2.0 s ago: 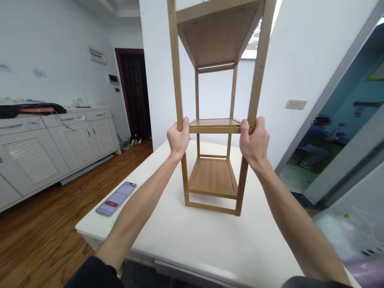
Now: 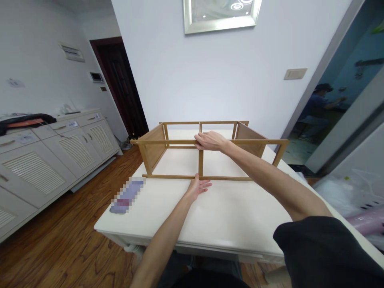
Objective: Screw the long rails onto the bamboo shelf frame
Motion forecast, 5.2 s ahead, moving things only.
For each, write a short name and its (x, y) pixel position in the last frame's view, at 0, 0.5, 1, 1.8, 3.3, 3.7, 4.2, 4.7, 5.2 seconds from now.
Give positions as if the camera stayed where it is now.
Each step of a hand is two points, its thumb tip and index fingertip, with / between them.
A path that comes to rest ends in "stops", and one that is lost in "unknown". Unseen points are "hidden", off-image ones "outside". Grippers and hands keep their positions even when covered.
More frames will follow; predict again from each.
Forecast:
right hand: (197, 143)/(199, 139) (200, 149)/(202, 146) (225, 175)/(230, 178) (268, 191)/(270, 188) (214, 191)/(211, 189) (214, 190)/(213, 192) (214, 190)/(212, 191) (213, 185)/(214, 186) (217, 181)/(212, 188)

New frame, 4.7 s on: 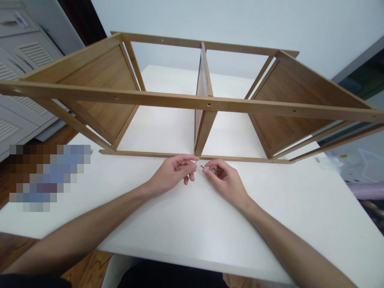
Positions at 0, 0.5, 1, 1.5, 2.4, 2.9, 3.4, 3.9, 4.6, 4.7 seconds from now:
metal hex key: (207, 168) (208, 167) (200, 171) (205, 173) (201, 182) (201, 181) (202, 182) (207, 186) stops
metal screw: (202, 166) (208, 163) (196, 166) (194, 168) (205, 165) (201, 168) stops
left hand: (197, 166)/(199, 164) (201, 172)/(199, 172) (197, 171)/(193, 168) (198, 171)/(198, 170) (200, 173)/(199, 174) (199, 170)/(200, 169) (201, 174)/(202, 173) (200, 175)/(202, 166) (199, 172)/(201, 173) (199, 173)/(202, 171)
right hand: (204, 169)/(205, 169) (212, 166)/(200, 172) (204, 170)/(204, 169) (204, 170)/(205, 170) (200, 174)/(204, 177) (202, 173)/(200, 177) (200, 174)/(198, 178) (202, 174)/(198, 178) (204, 174)/(202, 176) (204, 174)/(202, 176)

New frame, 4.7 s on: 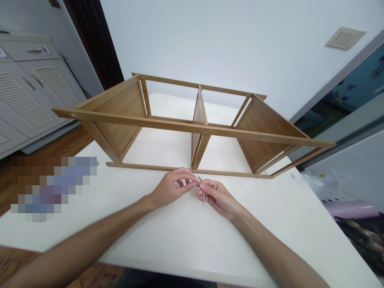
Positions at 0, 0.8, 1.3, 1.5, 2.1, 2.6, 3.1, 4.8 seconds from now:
metal hex key: (204, 196) (218, 134) (216, 138) (216, 140) (230, 139) (219, 133) (213, 136) hidden
metal screw: (200, 180) (222, 115) (213, 131) (212, 134) (226, 129) (220, 123) (210, 131) hidden
left hand: (196, 184)/(198, 182) (213, 139)/(208, 109) (208, 137)/(210, 120) (208, 137)/(210, 123) (206, 140)/(200, 135) (206, 138)/(202, 132) (208, 135)/(204, 126) (203, 135)/(205, 126)
right hand: (200, 184)/(199, 187) (224, 126)/(230, 123) (219, 133)/(220, 139) (221, 134)/(220, 144) (234, 131)/(234, 135) (226, 129)/(222, 125) (219, 134)/(214, 132) unknown

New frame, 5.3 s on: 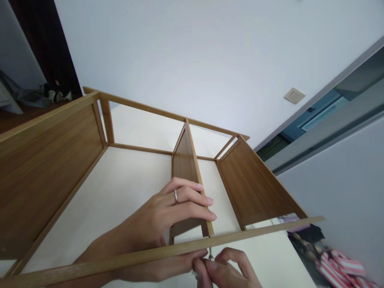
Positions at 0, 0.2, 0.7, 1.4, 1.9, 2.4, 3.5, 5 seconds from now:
metal hex key: hidden hidden (199, 269) (191, 272) (212, 278) (213, 264) (209, 252) (214, 278)
metal screw: hidden hidden (208, 248) (208, 250) (210, 256) (209, 243) (207, 241) (212, 263)
left hand: (201, 247)/(214, 220) (201, 245)/(214, 223) (200, 239)/(211, 222) (203, 244)/(211, 219) (204, 246)/(211, 219) (203, 244)/(211, 220) (201, 240)/(211, 219) (204, 250)/(211, 218)

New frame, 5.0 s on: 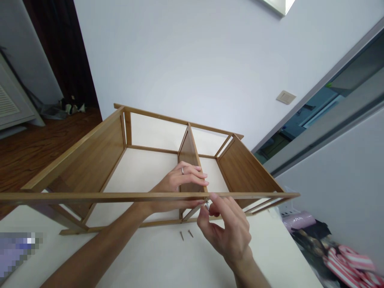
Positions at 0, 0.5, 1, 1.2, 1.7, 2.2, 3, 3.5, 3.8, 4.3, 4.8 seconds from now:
metal hex key: (207, 207) (210, 210) (208, 210) (206, 207) (204, 209) (202, 208) (194, 212) (203, 204) (211, 209) (210, 207) (201, 207)
left hand: (203, 205)/(207, 186) (202, 202)/(208, 187) (202, 202)/(208, 186) (202, 202)/(207, 186) (201, 199)/(207, 187) (200, 201)/(208, 186) (196, 197)/(208, 185) (196, 199)/(209, 186) (196, 196)/(209, 184) stops
right hand: (206, 205)/(209, 191) (214, 212)/(216, 206) (210, 211)/(209, 212) (205, 213)/(200, 223) (201, 216)/(203, 212) (197, 218)/(195, 216) (188, 211)/(198, 209) (201, 198)/(203, 199) (219, 197)/(220, 201) (212, 214)/(219, 225) (191, 214)/(198, 222)

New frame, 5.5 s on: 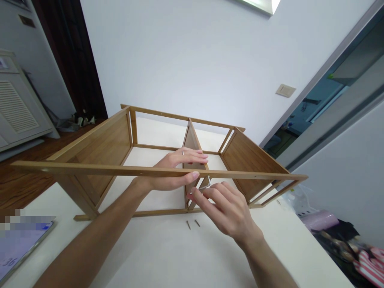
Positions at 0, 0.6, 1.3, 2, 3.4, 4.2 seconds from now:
metal hex key: (205, 186) (202, 179) (207, 179) (213, 178) (211, 184) (205, 186)
left hand: (197, 174)/(209, 162) (196, 174)/(209, 162) (184, 161)/(209, 165) (182, 161)/(207, 163) (186, 162)/(206, 162) (186, 162)/(206, 162)
right hand: (196, 194)/(193, 191) (190, 183)/(192, 180) (202, 175)/(196, 169) (220, 176)/(216, 169) (214, 187)/(223, 204) (198, 190)/(207, 203)

